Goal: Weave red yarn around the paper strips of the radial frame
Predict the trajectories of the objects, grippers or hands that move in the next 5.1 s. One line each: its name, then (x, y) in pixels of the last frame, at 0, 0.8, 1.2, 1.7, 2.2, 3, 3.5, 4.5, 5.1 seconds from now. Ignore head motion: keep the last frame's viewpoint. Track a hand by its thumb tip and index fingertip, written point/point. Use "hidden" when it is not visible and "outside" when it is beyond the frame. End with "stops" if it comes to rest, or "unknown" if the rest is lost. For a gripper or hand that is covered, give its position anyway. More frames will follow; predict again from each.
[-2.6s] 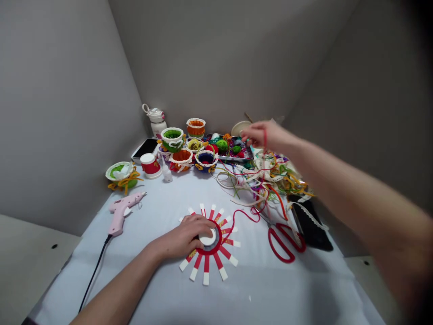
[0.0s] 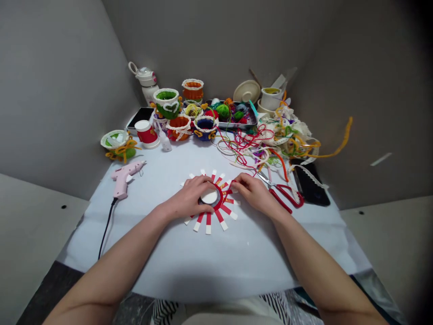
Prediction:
red yarn: (247, 165) (245, 175) (249, 187) (247, 173) (246, 168) (249, 188) (245, 170) (246, 187) (243, 168)
left hand: (214, 209)/(217, 192) (198, 197)/(214, 193) (199, 197)/(215, 192) (199, 198)/(213, 192) (212, 204)/(214, 188) (200, 199)/(215, 194) stops
right hand: (232, 183)/(237, 189) (238, 203)/(234, 208) (241, 230)/(231, 227) (234, 196)/(231, 199) (230, 189)/(229, 192) (239, 232)/(231, 230) (231, 191)/(229, 195) (241, 234)/(230, 232) (233, 189)/(230, 192)

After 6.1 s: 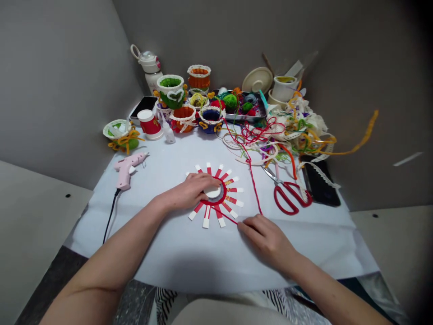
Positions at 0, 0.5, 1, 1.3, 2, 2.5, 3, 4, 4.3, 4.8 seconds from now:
red yarn: (254, 182) (249, 164) (249, 164) (251, 172) (252, 172) (250, 164) (253, 177) (246, 164) (247, 168) (250, 182)
left hand: (203, 194)/(221, 190) (205, 193)/(221, 190) (214, 196)/(221, 185) (206, 193)/(221, 188) (204, 194)/(221, 190) (217, 203)/(222, 186) (206, 195)/(222, 189) (216, 202)/(222, 185) (207, 195)/(222, 188) (203, 195)/(221, 190)
right hand: (247, 228)/(238, 226) (238, 186)/(235, 189) (238, 188)/(234, 189) (249, 203)/(241, 202) (246, 199)/(239, 200) (238, 186)/(233, 187) (249, 210)/(238, 210) (237, 188)/(232, 189) (241, 196)/(235, 196) (248, 227)/(238, 224)

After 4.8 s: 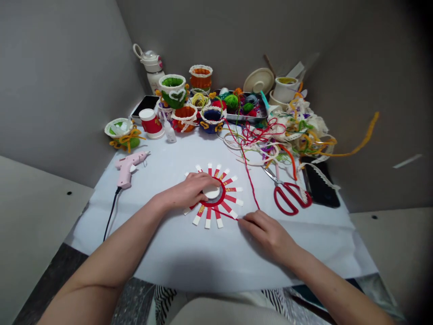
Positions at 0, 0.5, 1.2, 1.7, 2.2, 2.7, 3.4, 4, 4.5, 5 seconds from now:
red yarn: (250, 181) (246, 165) (250, 182) (247, 167) (247, 165) (255, 182) (251, 165) (252, 169) (256, 182) (254, 166)
left hand: (203, 194)/(221, 190) (208, 197)/(221, 190) (203, 194)/(221, 190) (204, 194)/(221, 190) (214, 198)/(220, 185) (205, 194)/(222, 190) (205, 195)/(221, 190) (207, 194)/(223, 187) (205, 194)/(221, 188) (211, 198)/(222, 188)
right hand: (248, 226)/(237, 223) (238, 187)/(232, 188) (248, 222)/(238, 220) (242, 192)/(236, 195) (238, 189)/(232, 190) (250, 221)/(239, 219) (239, 190)/(236, 193) (244, 199)/(237, 200) (248, 226)/(238, 223) (239, 189)/(234, 190)

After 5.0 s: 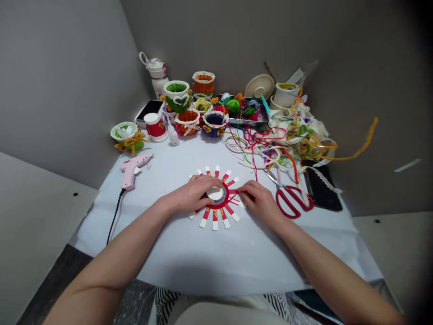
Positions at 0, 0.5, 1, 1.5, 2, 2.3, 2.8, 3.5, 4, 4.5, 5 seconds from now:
red yarn: (255, 169) (255, 174) (257, 183) (255, 168) (255, 173) (258, 185) (255, 168) (257, 178) (255, 175) (253, 163) (259, 178)
right hand: (240, 191)/(235, 193) (249, 204)/(241, 203) (252, 224)/(242, 224) (241, 189)/(237, 191) (248, 202)/(242, 202) (250, 229)/(241, 228) (240, 191)/(236, 194) (249, 212)/(241, 212) (251, 207)/(241, 206) (236, 186)/(231, 188) (251, 216)/(241, 216)

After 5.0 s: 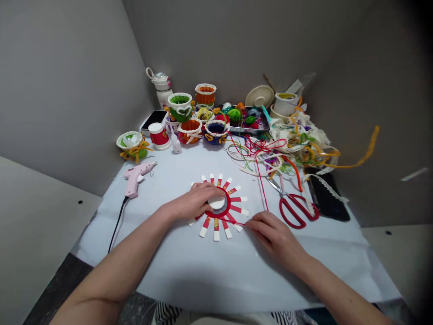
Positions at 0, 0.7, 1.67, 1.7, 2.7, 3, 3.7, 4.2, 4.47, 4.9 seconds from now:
red yarn: (262, 187) (261, 177) (264, 194) (264, 195) (263, 180) (264, 188) (262, 178) (262, 180) (261, 191) (262, 194)
right hand: (254, 226)/(244, 227) (245, 202)/(240, 205) (251, 240)/(242, 238) (251, 240)/(242, 239) (241, 200)/(235, 201) (251, 221)/(243, 221) (243, 199)/(237, 202) (244, 203)/(236, 202) (253, 226)/(243, 226) (253, 228)/(243, 226)

